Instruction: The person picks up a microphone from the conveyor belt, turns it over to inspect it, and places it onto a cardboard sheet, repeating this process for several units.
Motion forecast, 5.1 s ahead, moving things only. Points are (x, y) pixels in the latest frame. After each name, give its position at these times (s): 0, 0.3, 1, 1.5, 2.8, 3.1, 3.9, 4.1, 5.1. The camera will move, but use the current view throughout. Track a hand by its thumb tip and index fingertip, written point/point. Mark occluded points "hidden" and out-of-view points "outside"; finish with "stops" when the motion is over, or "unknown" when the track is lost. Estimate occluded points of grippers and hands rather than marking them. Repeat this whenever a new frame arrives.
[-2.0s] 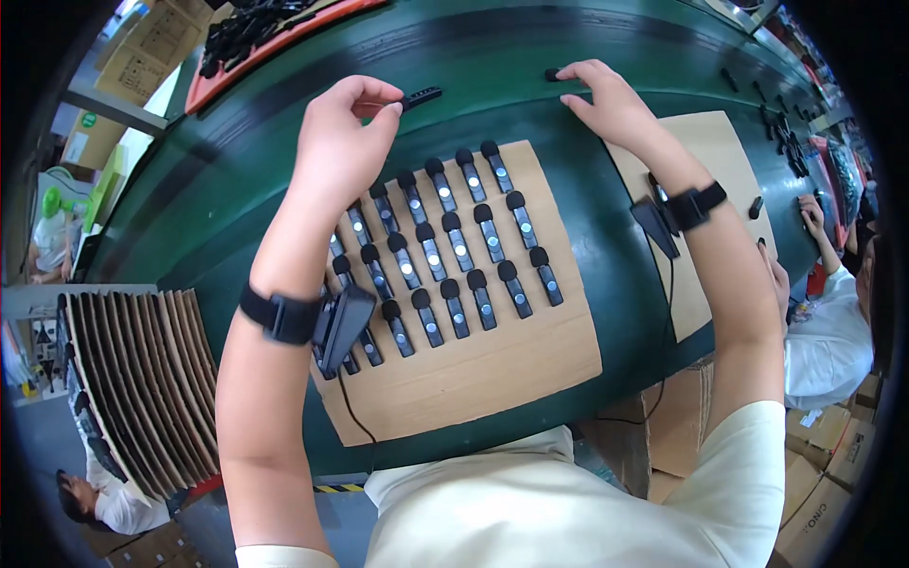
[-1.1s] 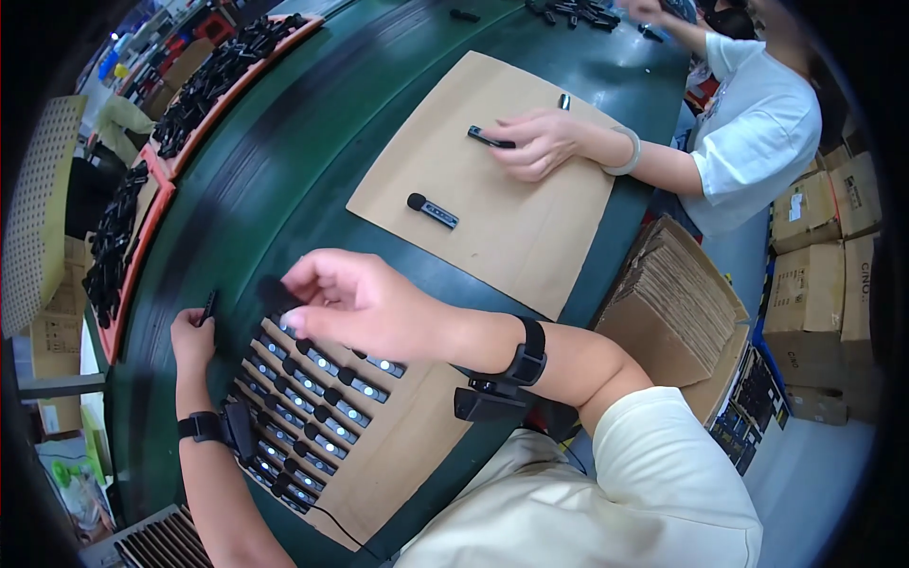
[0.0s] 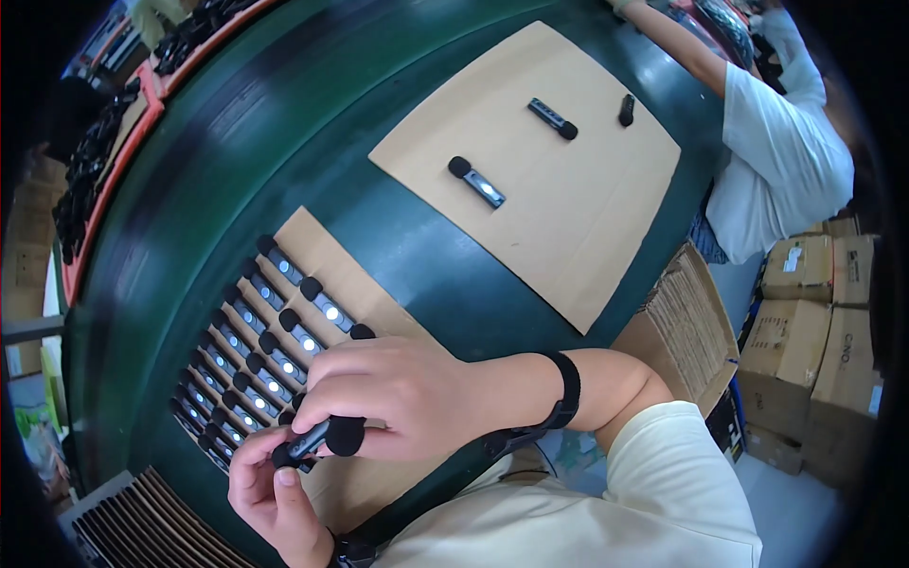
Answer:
black clip-on microphone: (303, 444) (315, 454) (312, 452) (328, 429) (333, 453) (305, 516) (308, 504) (305, 500) hidden
black clip-on microphone: (345, 435) (352, 439) (359, 432) (349, 402) (334, 427) (337, 409) (364, 482) (360, 483) (293, 559)
left hand: (284, 468)/(269, 434) (313, 474)/(277, 443) (315, 478)/(277, 456) (332, 454)/(295, 432) (338, 468)/(311, 453) (314, 531)/(294, 525) (333, 523)/(308, 518) (330, 520)/(303, 516) (321, 540)/(291, 540)
right hand: (331, 441)/(311, 426) (335, 455)/(316, 432) (340, 457)/(301, 422) (356, 430)/(323, 400) (355, 435)/(323, 408) (365, 410)/(341, 384) (392, 471)/(373, 456) (391, 475)/(370, 463) (332, 533)/(295, 537)

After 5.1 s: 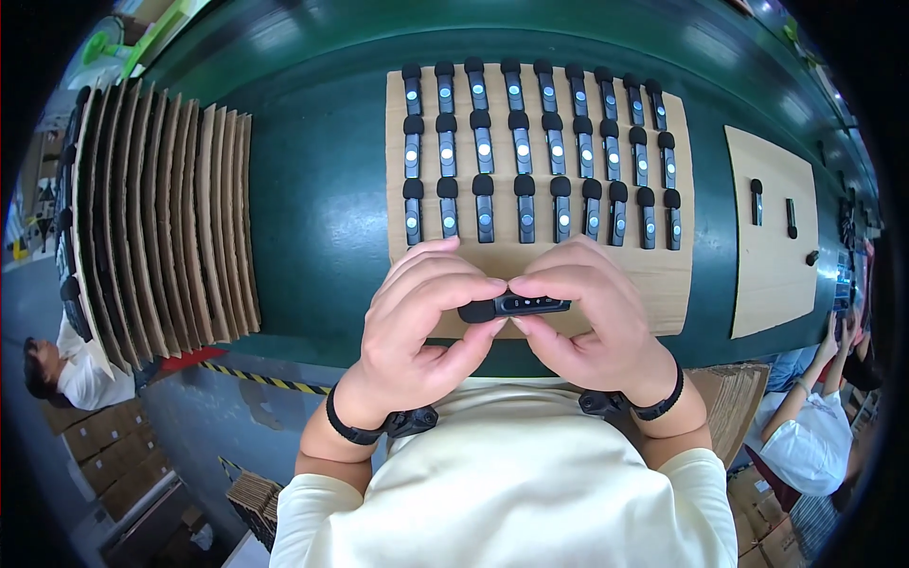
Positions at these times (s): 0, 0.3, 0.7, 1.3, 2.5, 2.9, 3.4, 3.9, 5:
black clip-on microphone: (514, 305) (513, 300) (479, 313) (447, 290) (466, 279) (466, 279) hidden hidden hidden
black clip-on microphone: (791, 219) (791, 219) (791, 219) (791, 219) (788, 218) (787, 210) (669, 267) (681, 292) (676, 304)
left hand: (496, 317)/(497, 286) (497, 315)/(490, 284) (472, 320)/(460, 294) (422, 319)/(408, 288) (424, 300)/(422, 280) (456, 296)/(454, 277) (602, 282)/(613, 229) (629, 300)/(637, 261) (625, 306)/(650, 256)
right hand: (519, 319)/(520, 285) (524, 317)/(521, 286) (499, 320)/(487, 294) (476, 332)/(457, 320) (779, 232)/(788, 227) (783, 227)/(789, 223) (654, 292)/(679, 256) (658, 306)/(672, 283) (670, 297)/(699, 281)

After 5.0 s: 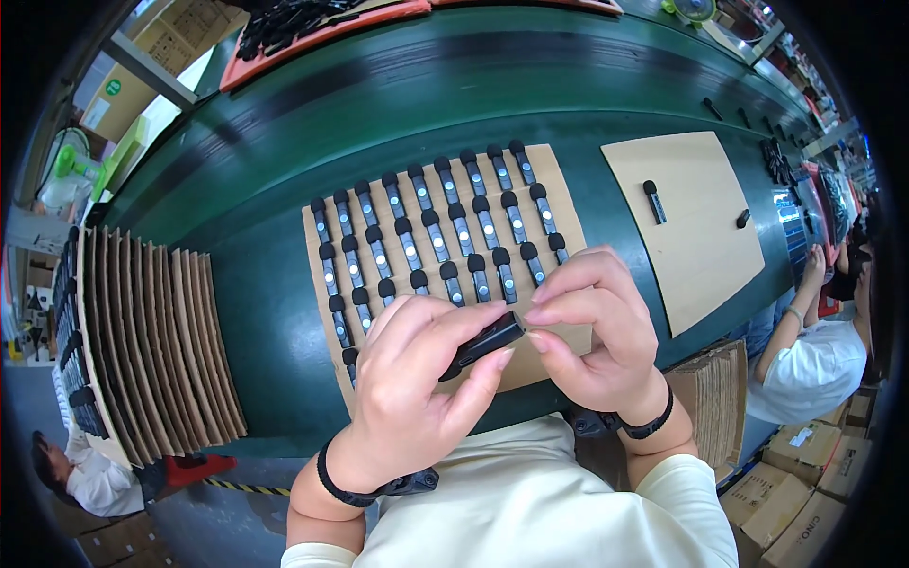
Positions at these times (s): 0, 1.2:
left hand: (490, 354)/(489, 310) (483, 335)/(486, 292)
right hand: (530, 334)/(538, 314) (566, 333)/(546, 300)

